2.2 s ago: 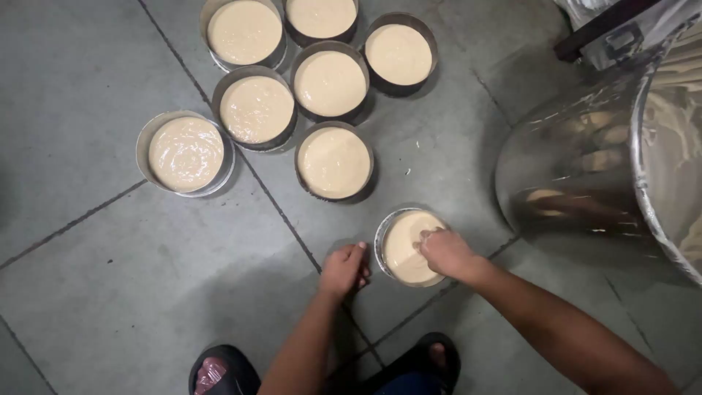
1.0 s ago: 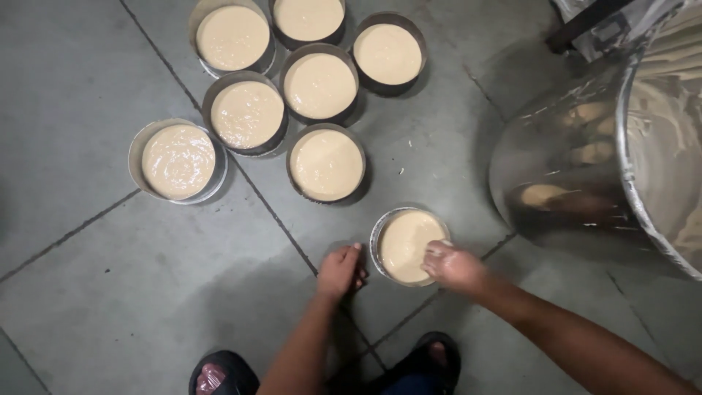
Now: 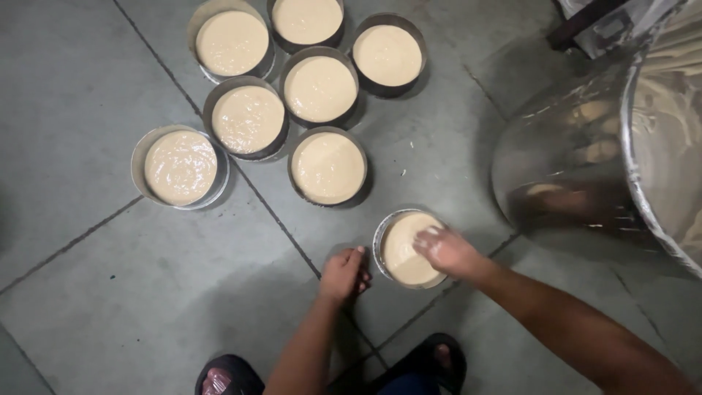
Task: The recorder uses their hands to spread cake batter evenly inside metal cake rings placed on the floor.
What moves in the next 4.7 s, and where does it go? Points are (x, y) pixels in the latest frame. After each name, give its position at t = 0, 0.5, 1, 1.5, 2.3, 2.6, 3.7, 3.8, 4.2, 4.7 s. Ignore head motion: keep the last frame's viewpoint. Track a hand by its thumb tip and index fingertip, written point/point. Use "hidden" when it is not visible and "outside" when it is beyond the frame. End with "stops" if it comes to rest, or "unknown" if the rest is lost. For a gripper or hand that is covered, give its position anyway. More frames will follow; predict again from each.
right hand: (430, 252)/(416, 244) (434, 262)/(421, 251) (432, 271)/(420, 263) (403, 259)/(393, 251) (426, 233)/(425, 239) (428, 253)/(421, 247) (451, 277)/(419, 259) (454, 287)/(422, 264) (447, 288)/(423, 267) (473, 205)/(475, 239)

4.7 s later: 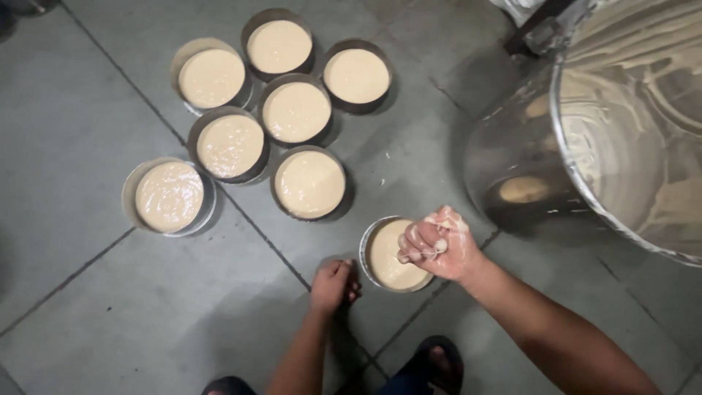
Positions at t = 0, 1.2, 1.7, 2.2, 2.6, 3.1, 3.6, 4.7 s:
batter-filled metal cake ring: (397, 255) (282, 286) (110, 283) (87, 247) stops
batter-filled metal cake ring: (169, 196) (169, 196) (169, 196) (179, 213) (251, 260) (389, 267) (396, 265) (408, 273)
left hand: (349, 261)/(354, 276) (255, 311)/(236, 299) (144, 302)/(137, 300) (190, 248)/(180, 246) (237, 304)/(220, 287) (354, 306)/(337, 275) (350, 277)/(341, 280) (363, 310)/(367, 325)

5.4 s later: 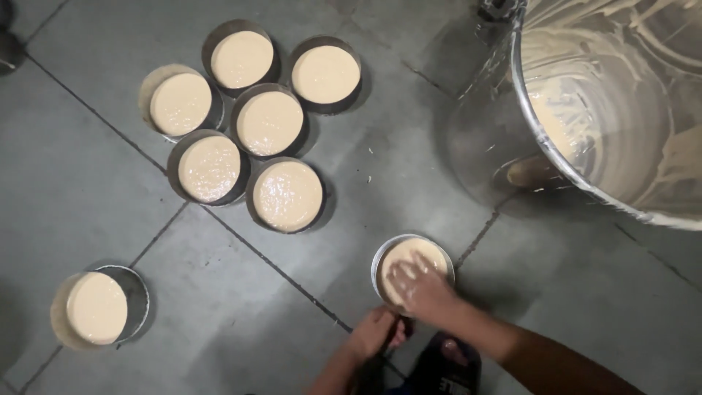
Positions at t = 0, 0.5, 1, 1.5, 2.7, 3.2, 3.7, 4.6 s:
left hand: (388, 308)/(397, 322) (378, 285)/(372, 291) (376, 274)/(375, 280) (387, 301)/(390, 308) (381, 279)/(377, 279) (395, 302)/(394, 314) (386, 296)/(386, 303) (393, 300)/(399, 312)
right hand: (407, 295)/(394, 271) (418, 287)/(407, 261) (428, 294)/(413, 268) (406, 300)/(393, 274) (413, 288)/(398, 263) (426, 295)/(415, 268) (420, 301)/(408, 275) (412, 289)/(401, 257)

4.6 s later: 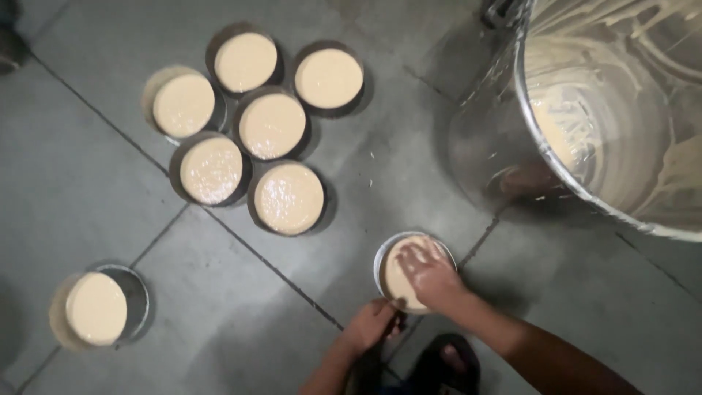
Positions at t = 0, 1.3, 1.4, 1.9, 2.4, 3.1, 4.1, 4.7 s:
left hand: (390, 299)/(395, 312) (358, 271)/(363, 292) (358, 272)/(364, 292) (358, 272)/(365, 292) (360, 274)/(365, 294) (360, 275)/(366, 295) (352, 275)/(359, 293) (353, 283)/(361, 302)
right hand: (409, 289)/(400, 257) (424, 277)/(412, 268) (417, 279)/(400, 272) (428, 285)/(413, 278) (408, 271)/(410, 269) (475, 290)/(472, 289) outside (696, 200)/(670, 199)

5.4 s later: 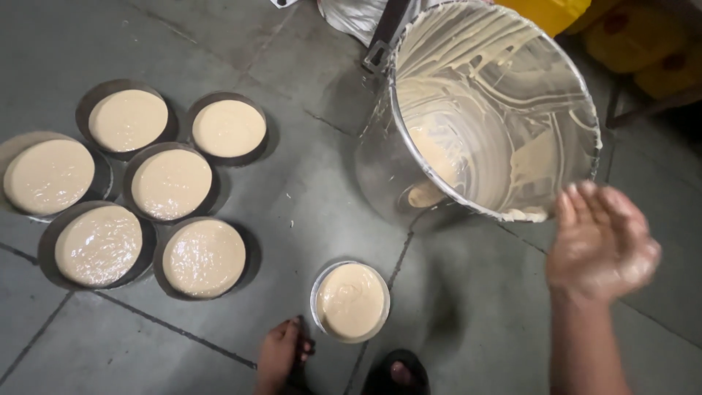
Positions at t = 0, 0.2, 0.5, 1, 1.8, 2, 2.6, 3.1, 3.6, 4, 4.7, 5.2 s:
batter-filled metal cake ring: (350, 301) (350, 301) (350, 301) (350, 301) (343, 282) (340, 282) (351, 305) (359, 305) (348, 298) (353, 293) stops
left hand: (295, 317)/(307, 331) (293, 319)/(307, 329) (293, 319)/(305, 326) (297, 319)/(309, 331) (313, 306)/(309, 309) (322, 316)/(331, 325) (321, 313)/(315, 316) (321, 315)/(318, 317) (342, 340)/(349, 354) (320, 301)/(312, 310) (327, 295)/(316, 301) (331, 309)/(333, 323)
right hand: (618, 226)/(576, 203) (603, 237)/(574, 219) (635, 186)/(605, 170) (438, 207)/(442, 174) (355, 301)/(337, 277) (358, 309)/(341, 286) (363, 313)/(347, 288) (376, 324)/(360, 298) (356, 320)/(339, 294) (355, 312)/(338, 287) (358, 307)/(341, 281) (362, 304)/(350, 271)

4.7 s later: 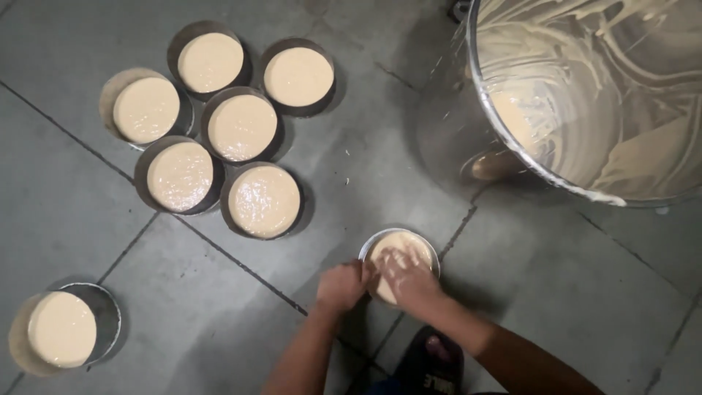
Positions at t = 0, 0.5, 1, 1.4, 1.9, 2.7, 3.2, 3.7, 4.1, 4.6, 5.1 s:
left hand: (370, 268)/(359, 273) (373, 282)/(374, 296) (371, 289)/(374, 295) (364, 256)/(359, 260) (389, 295)/(395, 312) (350, 271)/(358, 288) (350, 270)/(358, 284) (353, 269)/(361, 285) (355, 274)/(364, 288) stops
right hand: (400, 284)/(386, 256) (404, 282)/(395, 248) (401, 282)/(385, 256) (400, 282)/(389, 256) (400, 286)/(391, 250) (417, 276)/(404, 250) (427, 278)/(415, 252) (411, 312)/(402, 280) (435, 233)/(430, 238) (424, 257)/(430, 258) (431, 271)/(413, 266)

